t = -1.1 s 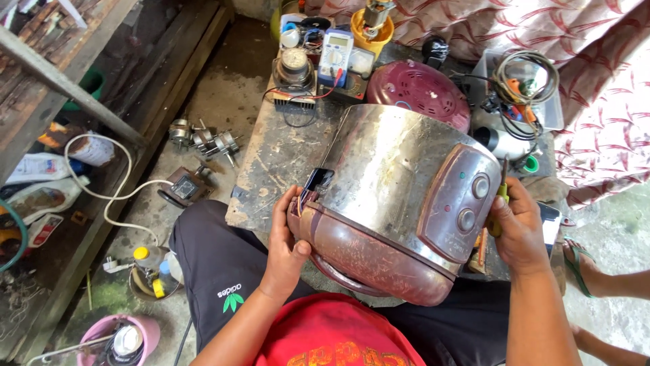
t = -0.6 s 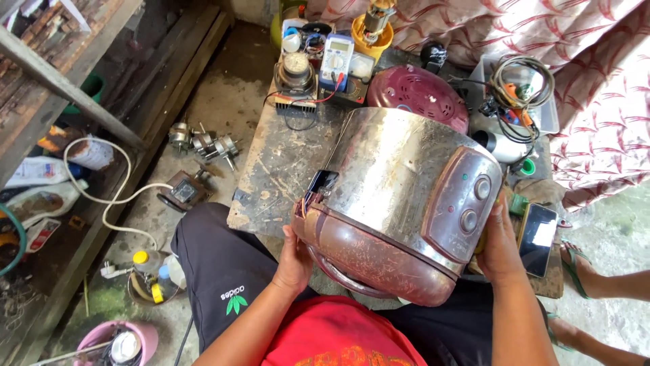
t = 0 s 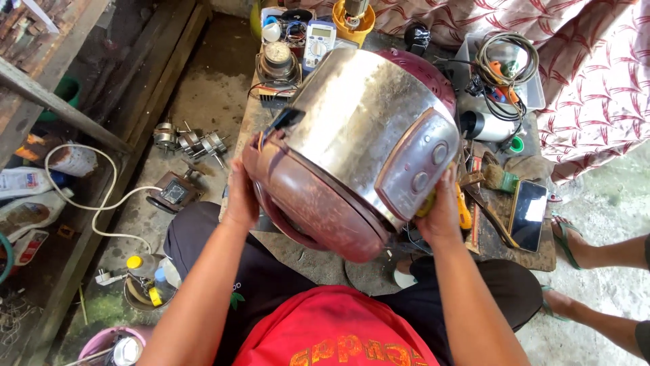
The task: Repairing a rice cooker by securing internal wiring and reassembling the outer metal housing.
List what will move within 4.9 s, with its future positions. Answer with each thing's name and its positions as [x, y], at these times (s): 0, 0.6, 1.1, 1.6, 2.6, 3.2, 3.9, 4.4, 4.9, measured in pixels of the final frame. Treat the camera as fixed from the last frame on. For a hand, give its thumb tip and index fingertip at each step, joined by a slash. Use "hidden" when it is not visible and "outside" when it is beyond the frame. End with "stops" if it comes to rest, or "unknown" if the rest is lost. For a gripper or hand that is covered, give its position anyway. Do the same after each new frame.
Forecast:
steel rice cooker with maroon lid: [350, 155] [344, 140] [352, 144] [357, 151] [368, 165] [367, 168] [371, 168] stops
yellow-green handled screwdriver: [428, 202] [401, 205] [426, 189] [465, 155] [476, 159] [477, 164] stops
left hand: [238, 153]/[270, 131] [241, 107]/[265, 93] [292, 131]/[278, 92] [308, 169]/[293, 133] [342, 223]/[318, 174] [338, 211]/[337, 181] [314, 175]/[341, 163] [310, 185]/[365, 180] [313, 178]/[363, 179]
right hand: [450, 166]/[439, 155] [412, 174]/[411, 160] [417, 187]/[420, 173] [451, 151]/[449, 138] [455, 161]/[456, 161] [458, 167]/[459, 165] stops

